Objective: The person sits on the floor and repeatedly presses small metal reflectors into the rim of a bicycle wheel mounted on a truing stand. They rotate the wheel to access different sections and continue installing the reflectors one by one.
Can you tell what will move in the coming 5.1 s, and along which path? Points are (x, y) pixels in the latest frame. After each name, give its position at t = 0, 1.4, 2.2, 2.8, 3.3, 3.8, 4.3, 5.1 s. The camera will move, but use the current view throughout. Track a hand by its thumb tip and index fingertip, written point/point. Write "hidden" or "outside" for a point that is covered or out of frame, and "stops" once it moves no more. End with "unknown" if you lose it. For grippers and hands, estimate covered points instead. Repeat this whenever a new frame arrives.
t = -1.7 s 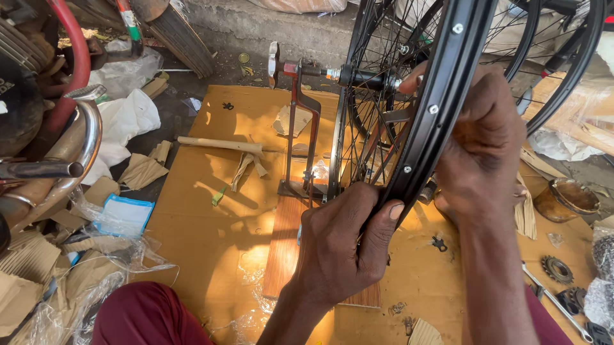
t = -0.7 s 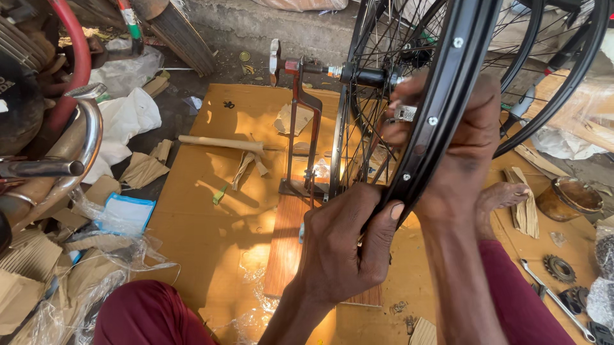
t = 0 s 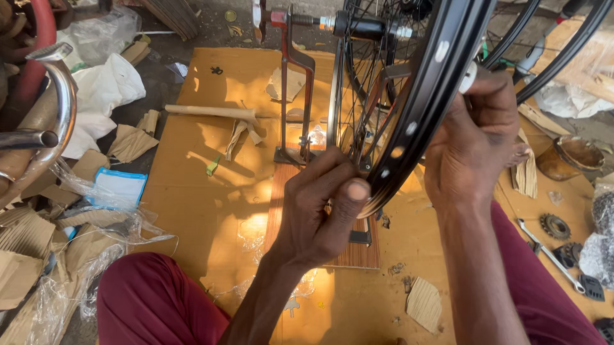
black spoked bicycle wheel: (411, 107) (413, 131) (364, 144) (356, 148) (356, 148) (356, 148) (359, 146) (354, 140)
round silver spoke wrench: (467, 77) (383, 240) (397, 226) (391, 233) (383, 236) (381, 237) stops
left hand: (365, 187)/(356, 196) (410, 176)/(370, 168) (379, 180)/(340, 178) (284, 168)/(285, 193) (245, 171)/(264, 230) (238, 173)/(260, 223) (353, 209)/(333, 194) (351, 204)/(331, 188)
right hand: (442, 84)/(453, 95) (390, 239)/(383, 246) (403, 227)/(389, 240) (394, 233)/(382, 248) (384, 237)/(375, 252) (381, 238)/(373, 252) stops

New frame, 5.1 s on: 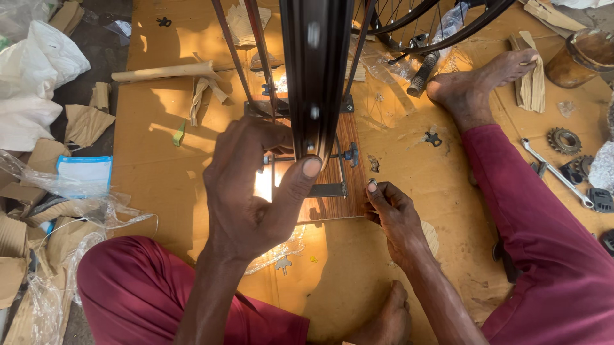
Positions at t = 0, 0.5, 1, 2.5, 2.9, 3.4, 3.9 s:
black spoked bicycle wheel: (315, 79) (304, 76) (281, 72) outside outside stops
round silver spoke wrench: (372, 183) (369, 184) (383, 155) outside outside outside outside
left hand: (315, 156)/(294, 140) (309, 164)/(300, 143) (304, 185)/(291, 167) (334, 100)/(307, 14) (336, 100)/(316, 21) (342, 95)/(320, 14) (341, 102)/(324, 31)
right hand: (372, 185)/(367, 201) (369, 186)/(363, 202) (373, 174)/(396, 147) outside outside outside outside

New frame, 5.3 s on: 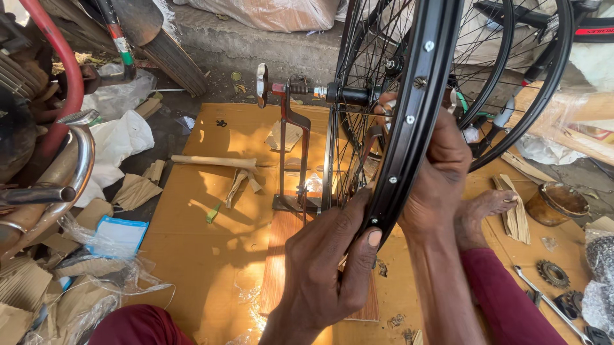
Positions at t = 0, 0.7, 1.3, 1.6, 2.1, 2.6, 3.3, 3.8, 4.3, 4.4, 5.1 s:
round silver spoke wrench: (390, 113) (389, 114) (453, 94) (385, 92) (396, 109) (393, 79) (389, 121) (387, 117) (394, 106) (391, 90) (391, 100)
left hand: (373, 225)/(369, 184) (373, 222)/(374, 184) (388, 218)/(364, 170) (377, 218)/(374, 190) (381, 219)/(382, 198) (388, 208)/(387, 185) (378, 219)/(377, 210) (377, 221)/(378, 216) (384, 218)/(378, 193) (378, 215)/(372, 191) (376, 220)/(371, 206)
right hand: (406, 131)/(405, 104) (380, 113)/(416, 96) (421, 100)/(440, 99) (390, 111)/(391, 104) (393, 126)/(414, 92) (386, 94)/(408, 88) (400, 101)/(376, 109) (385, 116)/(415, 120) (409, 120)/(426, 101) (398, 114)/(402, 95) (365, 96)/(420, 112)

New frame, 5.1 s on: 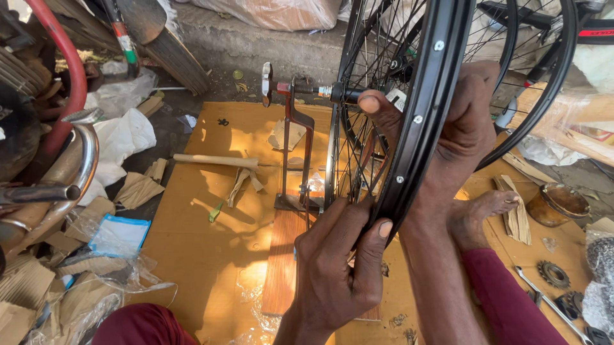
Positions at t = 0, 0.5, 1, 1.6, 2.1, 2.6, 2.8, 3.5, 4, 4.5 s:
black spoked bicycle wheel: (410, 120) (386, 171) (351, 189) (365, 196) (389, 189) (380, 193) (368, 197) (361, 198) stops
round silver spoke wrench: (396, 100) (436, 136) (392, 293) (379, 299) (372, 305) (366, 308) stops
left hand: (380, 220)/(375, 205) (346, 264)/(348, 241) (305, 245)/(310, 222) (329, 246)/(329, 218) (349, 235)/(343, 221) (370, 253)/(344, 239) (362, 250)/(336, 242) (353, 247)/(332, 240) (346, 261)/(332, 263) (345, 262)/(329, 241)
right hand: (370, 96)/(425, 112) (428, 145)/(427, 148) (390, 296)/(390, 306) (375, 303)/(377, 316) (367, 309)/(373, 319) (359, 311)/(367, 322) (358, 311)/(365, 324) stops

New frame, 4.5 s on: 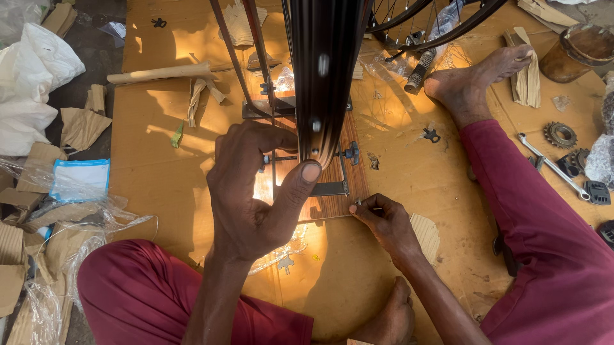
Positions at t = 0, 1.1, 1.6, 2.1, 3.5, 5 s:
black spoked bicycle wheel: (321, 81) (313, 75) (297, 76) (311, 64) outside outside
round silver spoke wrench: (358, 203) (357, 206) (364, 200) (379, 181) outside hidden
left hand: (317, 163)/(296, 142) (266, 166)/(301, 152) (264, 163)/(287, 150) (313, 184)/(300, 153) outside outside
right hand: (353, 206)/(359, 216) (352, 208)/(359, 219) (358, 202)/(363, 212) (370, 189)/(380, 181) outside outside

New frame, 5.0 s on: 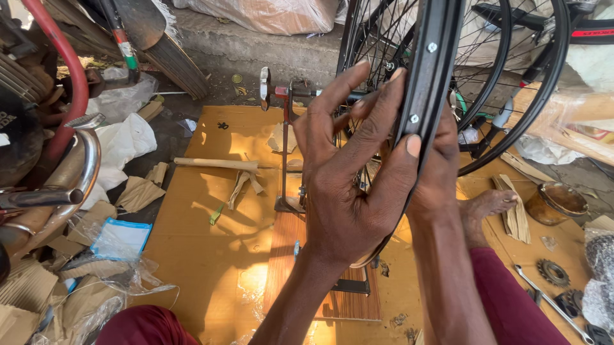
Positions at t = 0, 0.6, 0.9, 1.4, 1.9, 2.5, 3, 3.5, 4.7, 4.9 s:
black spoked bicycle wheel: (413, 115) (408, 118) (410, 112) (409, 115) (404, 129) (404, 133) (404, 124) (410, 124) (410, 120) (408, 116)
round silver spoke wrench: hidden (389, 108) (389, 110) (388, 115) (387, 126) hidden hidden hidden hidden hidden
left hand: (409, 146)/(391, 91) (359, 134)/(374, 99) (404, 159)/(387, 99) (390, 153)/(383, 99) (363, 122)/(397, 114) (363, 139)/(366, 108) (421, 188)/(378, 104) (426, 177)/(389, 99) (435, 180)/(387, 99) (437, 177)/(391, 97)
right hand: (395, 116)/(391, 91) (395, 123)/(408, 117) (400, 115)/(396, 98) (386, 124)/(411, 104) (410, 122)/(417, 110) (410, 125)/(426, 124) (399, 140)/(393, 137) (399, 104)/(424, 118) (394, 100)/(410, 96) (394, 96)/(412, 87)

